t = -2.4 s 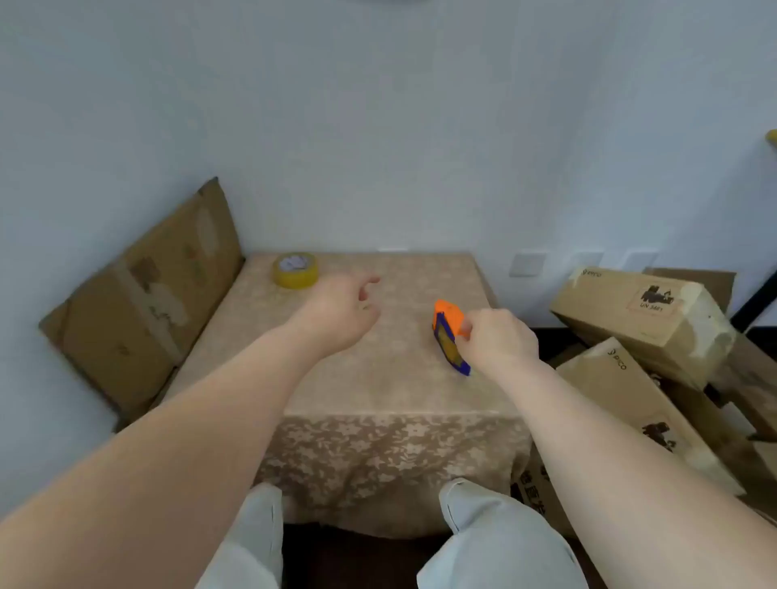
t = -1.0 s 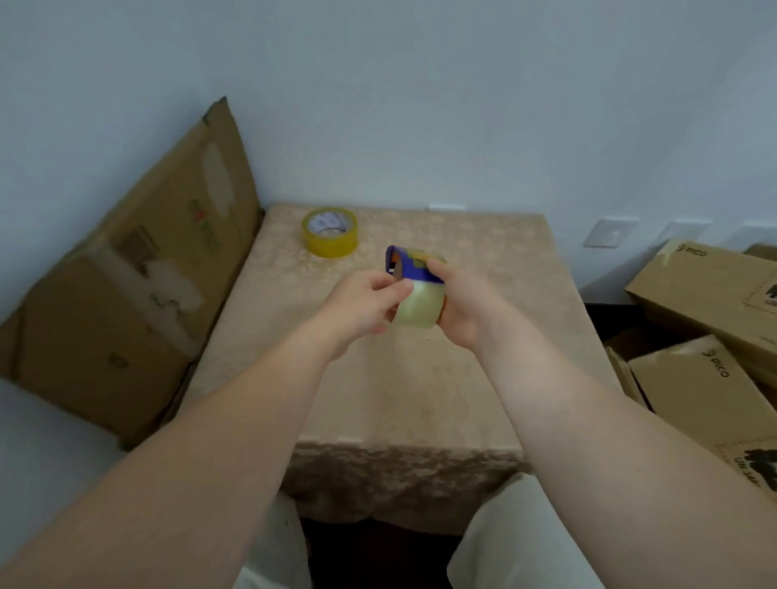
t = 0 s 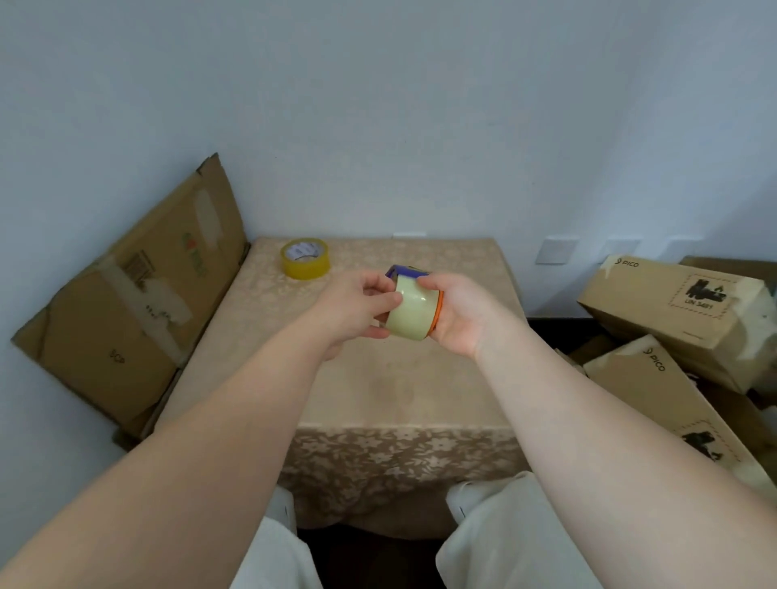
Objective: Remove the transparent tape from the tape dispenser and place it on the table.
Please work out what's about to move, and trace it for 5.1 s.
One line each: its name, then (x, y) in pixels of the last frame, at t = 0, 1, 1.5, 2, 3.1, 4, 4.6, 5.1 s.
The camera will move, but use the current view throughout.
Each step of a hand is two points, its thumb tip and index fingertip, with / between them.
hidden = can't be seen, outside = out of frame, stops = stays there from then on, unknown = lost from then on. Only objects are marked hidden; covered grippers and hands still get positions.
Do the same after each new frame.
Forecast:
orange and blue tape dispenser: (419, 279) (425, 260) (438, 311) (444, 310) (409, 353) stops
pale transparent tape roll: (412, 308) (438, 295) (417, 306) (408, 291) (373, 302) (398, 310) (402, 300) (415, 298)
left hand: (401, 296)/(399, 297) (419, 286)/(412, 290) (412, 296)/(412, 288) (393, 277)/(398, 280) (355, 272)/(362, 294) (406, 297)/(415, 293) (410, 294)/(421, 285) (413, 303)/(429, 282)
right hand: (418, 284)/(399, 282) (460, 268)/(436, 267) (438, 278)/(406, 283) (435, 289)/(421, 284) (417, 331)/(410, 330) (400, 273)/(415, 278) (403, 255)/(401, 272) (442, 234)/(429, 259)

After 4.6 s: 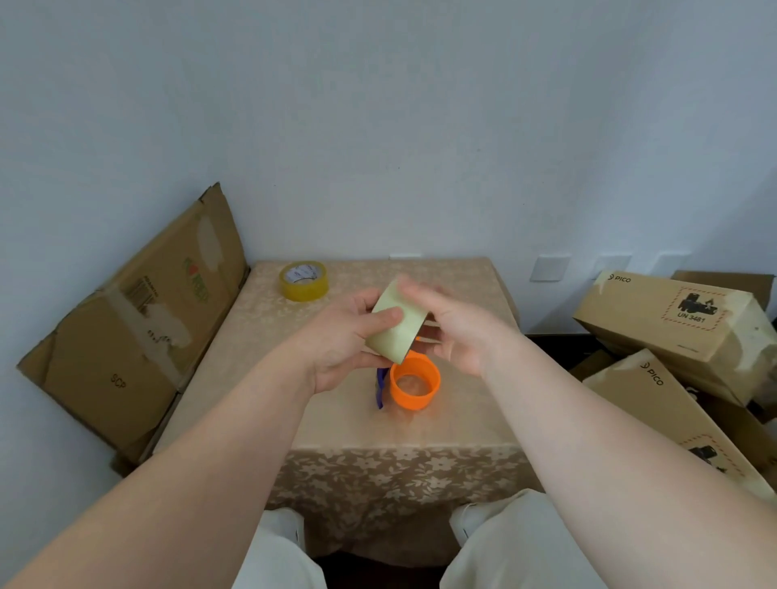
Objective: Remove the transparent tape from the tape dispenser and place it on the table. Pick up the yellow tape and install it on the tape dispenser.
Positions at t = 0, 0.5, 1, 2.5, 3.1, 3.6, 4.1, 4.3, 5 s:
pale transparent tape roll: (396, 319) (409, 317) (411, 329) (396, 288) (422, 280) (466, 263) stops
left hand: (404, 313)/(415, 304) (407, 322)/(422, 302) (417, 325)/(428, 314) (369, 266)/(395, 272) (401, 272)/(400, 268) (407, 267)/(412, 267) (400, 277)/(405, 276) (380, 278)/(385, 275) (311, 300)/(309, 297)
right hand: (397, 276)/(396, 293) (433, 255)/(422, 279) (412, 281)/(416, 291) (419, 273)/(415, 295) (427, 274)/(428, 286) (467, 262)/(475, 273) (471, 270)/(476, 273) (439, 272)/(436, 271) (351, 295)/(347, 299)

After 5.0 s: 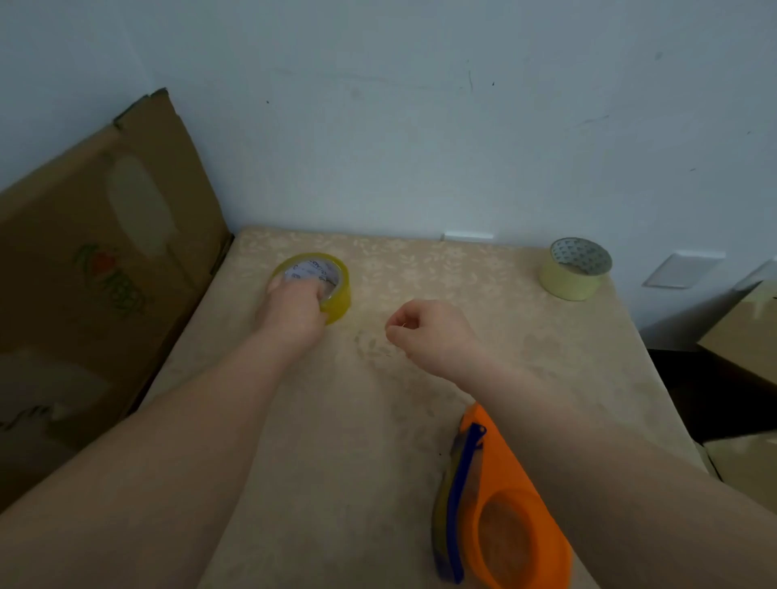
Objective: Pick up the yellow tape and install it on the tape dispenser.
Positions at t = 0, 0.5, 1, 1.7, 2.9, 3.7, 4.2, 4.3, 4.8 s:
orange and blue tape dispenser: (495, 492) (495, 492) (495, 492) (495, 492) (495, 492) (495, 492) (483, 461) (473, 438) (420, 378)
yellow tape roll: (314, 285) (367, 352) outside (432, 507) (413, 517) (374, 510) (357, 531) (355, 528) (365, 511)
left hand: (320, 309)/(318, 303) (358, 332)/(366, 339) outside (422, 512)/(426, 497) (416, 580)/(403, 548) (369, 499)/(381, 491) (348, 500)/(357, 508) (341, 495)/(348, 501) (323, 477)/(346, 467)
right hand: (391, 324)/(383, 327) (359, 375)/(360, 373) (458, 575)/(389, 573) (430, 468)/(420, 482) (430, 471)/(402, 491) (475, 506)/(469, 519) (499, 549)/(500, 547) (504, 516)/(498, 517) (433, 513)/(410, 494)

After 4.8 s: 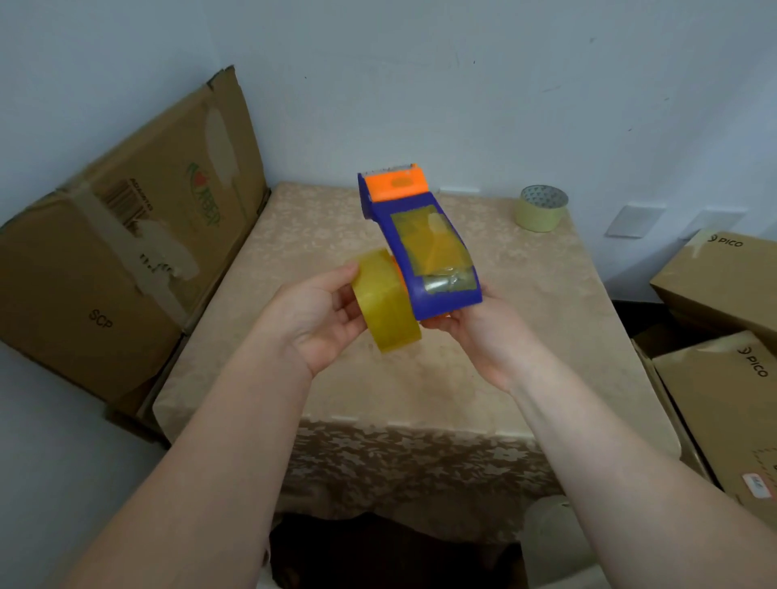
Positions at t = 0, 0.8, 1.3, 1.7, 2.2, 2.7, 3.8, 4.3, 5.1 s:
orange and blue tape dispenser: (420, 243) (403, 289) (405, 316) (403, 327) (417, 346) (434, 357) (449, 350) (450, 353) (415, 349)
yellow tape roll: (386, 301) (396, 276) (403, 260) (388, 271) (393, 289) (405, 305) (408, 309) (412, 312) (387, 304)
left hand: (363, 267)/(376, 265) (362, 267)/(381, 276) (380, 277)/(396, 234) (396, 263)/(412, 268) (396, 272)/(400, 268) (392, 272)/(407, 283) (394, 277)/(407, 282) (392, 277)/(409, 284) (361, 268)/(365, 260)
right hand: (427, 289)/(413, 271) (397, 364)/(386, 302) (441, 334)/(419, 300) (437, 339)/(408, 304) (416, 284)/(393, 288) (413, 304)/(393, 290) (428, 283)/(404, 300) (426, 286)/(406, 300) (397, 391)/(401, 333)

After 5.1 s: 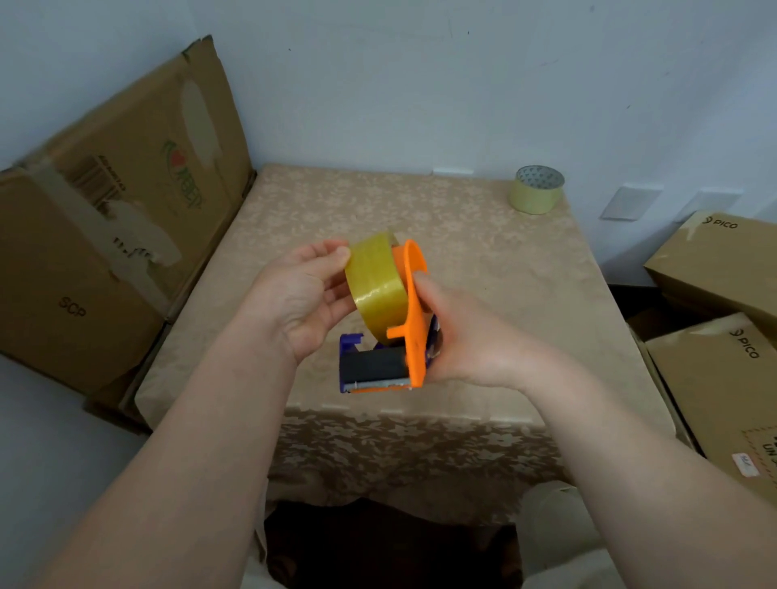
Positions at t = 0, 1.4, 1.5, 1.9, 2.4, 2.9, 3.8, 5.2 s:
orange and blue tape dispenser: (407, 334) (417, 324) (418, 322) (417, 324) (418, 322) (421, 334) (422, 327) (428, 332)
yellow tape roll: (378, 288) (383, 287) (384, 285) (385, 289) (386, 284) (384, 298) (393, 297) (392, 304)
left hand: (350, 250)/(354, 241) (359, 273)/(366, 245) (359, 273)/(364, 245) (359, 270)/(368, 249) (363, 265)/(371, 251) (362, 285)/(377, 259) (386, 295)/(411, 258) (380, 292)/(394, 268)
right hand: (389, 378)/(392, 318) (403, 302)/(420, 297) (404, 296)/(418, 288) (419, 345)/(404, 284) (407, 339)/(400, 309) (424, 354)/(397, 293) (422, 354)/(409, 323) (429, 363)/(420, 331)

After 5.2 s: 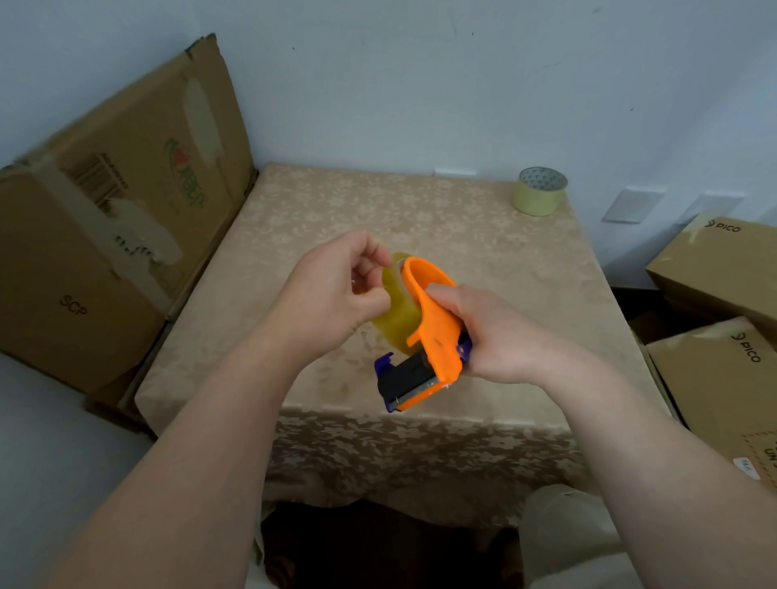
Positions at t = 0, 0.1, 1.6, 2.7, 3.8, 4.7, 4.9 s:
orange and blue tape dispenser: (431, 334) (431, 334) (409, 337) (419, 292) (415, 313) (401, 308) (405, 304)
yellow tape roll: (396, 306) (392, 302) (393, 297) (422, 243) (448, 322) (419, 311) (423, 307)
left hand: (383, 293)/(399, 269) (371, 280)/(393, 252) (386, 281)/(398, 283) (375, 256)/(391, 257) (336, 274)/(334, 261) (305, 231)/(301, 246) (320, 227)/(314, 248)
right hand: (432, 365)/(423, 333) (431, 363)/(424, 331) (406, 383)/(409, 335) (407, 342)/(406, 302) (416, 325)/(443, 325) (384, 304)/(417, 316) (388, 297)/(421, 317)

